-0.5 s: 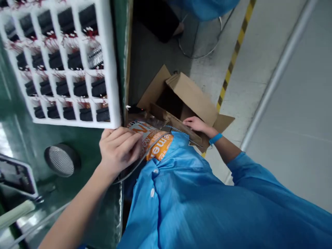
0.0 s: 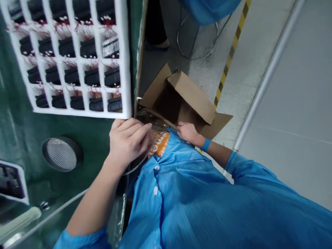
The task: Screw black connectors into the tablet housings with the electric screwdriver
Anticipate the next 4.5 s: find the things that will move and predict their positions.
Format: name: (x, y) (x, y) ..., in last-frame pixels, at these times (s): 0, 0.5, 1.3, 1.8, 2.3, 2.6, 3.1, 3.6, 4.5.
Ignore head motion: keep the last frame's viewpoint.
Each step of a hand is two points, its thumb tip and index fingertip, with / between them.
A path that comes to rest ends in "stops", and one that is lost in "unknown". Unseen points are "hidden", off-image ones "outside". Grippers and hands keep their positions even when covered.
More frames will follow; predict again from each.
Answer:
bunch of black wired connectors: hidden hidden (90, 180) (58, 238) (30, 225) (40, 220) (45, 214) (42, 228) (21, 239)
left hand: (147, 130)/(152, 129) (163, 143)/(160, 146) (135, 217)/(138, 209) outside (40, 228)/(28, 229) (60, 211)/(44, 216) (55, 216)/(60, 203) outside/(49, 223) outside/(46, 228)
right hand: (178, 132)/(179, 132) (185, 122)/(189, 119) (69, 191)/(101, 161) outside/(58, 233) (28, 235)/(18, 216) (33, 237)/(25, 219) (19, 235)/(34, 213) (17, 242)/(49, 210) (27, 244)/(22, 230)

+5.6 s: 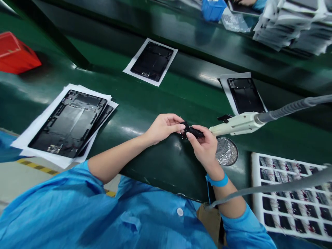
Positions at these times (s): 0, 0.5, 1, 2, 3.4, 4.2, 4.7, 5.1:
bunch of black wired connectors: (192, 131) (190, 132) (195, 132) (196, 135) hidden (157, 112) (153, 110) (153, 110)
left hand: (189, 128)/(184, 124) (183, 132)/(190, 134) (187, 136)/(191, 136) (188, 138)/(193, 135) (163, 109)/(163, 104) (164, 111)/(160, 96) (162, 114)/(155, 90) (163, 109)/(154, 86)
right hand: (187, 133)/(190, 127) (193, 132)/(191, 126) (189, 135)/(193, 128) (188, 137)/(192, 130) (179, 138)/(186, 118) (181, 137)/(177, 130) stops

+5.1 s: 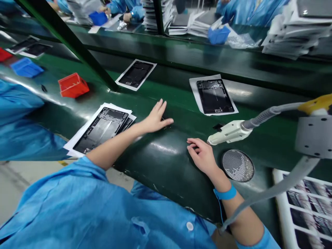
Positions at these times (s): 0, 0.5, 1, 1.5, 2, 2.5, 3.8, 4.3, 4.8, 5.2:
white foam tray of connectors: (308, 211) (308, 211) (308, 211) (308, 211) (308, 211) (308, 211) (308, 211) (308, 211) (308, 211) outside
black tablet housing on white sheet: (136, 73) (131, 69) (140, 73) (169, 110) (187, 152) (186, 165) (193, 164) stops
black tablet housing on white sheet: (214, 96) (214, 96) (214, 96) (214, 96) (214, 96) (214, 96) (114, 111) (104, 145) hidden hidden
left hand: (172, 120)/(166, 100) (146, 80)/(137, 85) (153, 78)/(152, 73) (177, 125)/(183, 127) (158, 118)/(163, 116) (169, 120)/(172, 114) (105, 102)/(109, 99) unknown
right hand: (189, 145)/(185, 141) (189, 145)/(184, 142) (189, 144)/(186, 137) (195, 120)/(192, 118) (201, 151)/(203, 140) (211, 167)/(213, 156) unknown

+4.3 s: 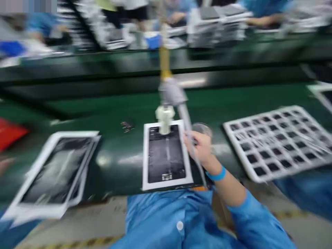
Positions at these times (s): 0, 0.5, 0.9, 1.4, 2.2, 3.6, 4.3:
white foam tray of connectors: (279, 140) (279, 140) (265, 138) (257, 136) (262, 152) (232, 167) (237, 155)
strip of clear tape: hidden hidden hidden hidden hidden (293, 189) (324, 228)
right hand: (185, 138)/(182, 136) (280, 159)/(274, 154) (324, 160)/(329, 149) (314, 162)/(320, 163) (283, 217)/(285, 228) outside outside

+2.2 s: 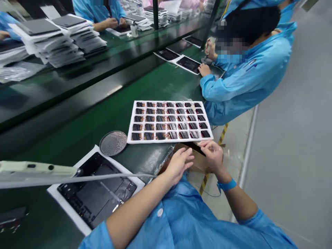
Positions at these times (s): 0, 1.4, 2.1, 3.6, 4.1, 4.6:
white foam tray of connectors: (170, 121) (171, 143) (163, 134) (169, 119) stops
strip of clear tape: hidden (204, 123) (225, 128) hidden hidden hidden
left hand: (194, 149)/(190, 150) (199, 162)/(195, 158) (185, 158)/(180, 152) (183, 209)/(189, 201) (178, 203)/(184, 198) (177, 198)/(182, 192)
right hand: (201, 147)/(205, 151) (220, 112)/(218, 113) (245, 126)/(242, 126) (197, 152)/(199, 151) (173, 161)/(174, 157) (191, 145)/(190, 145)

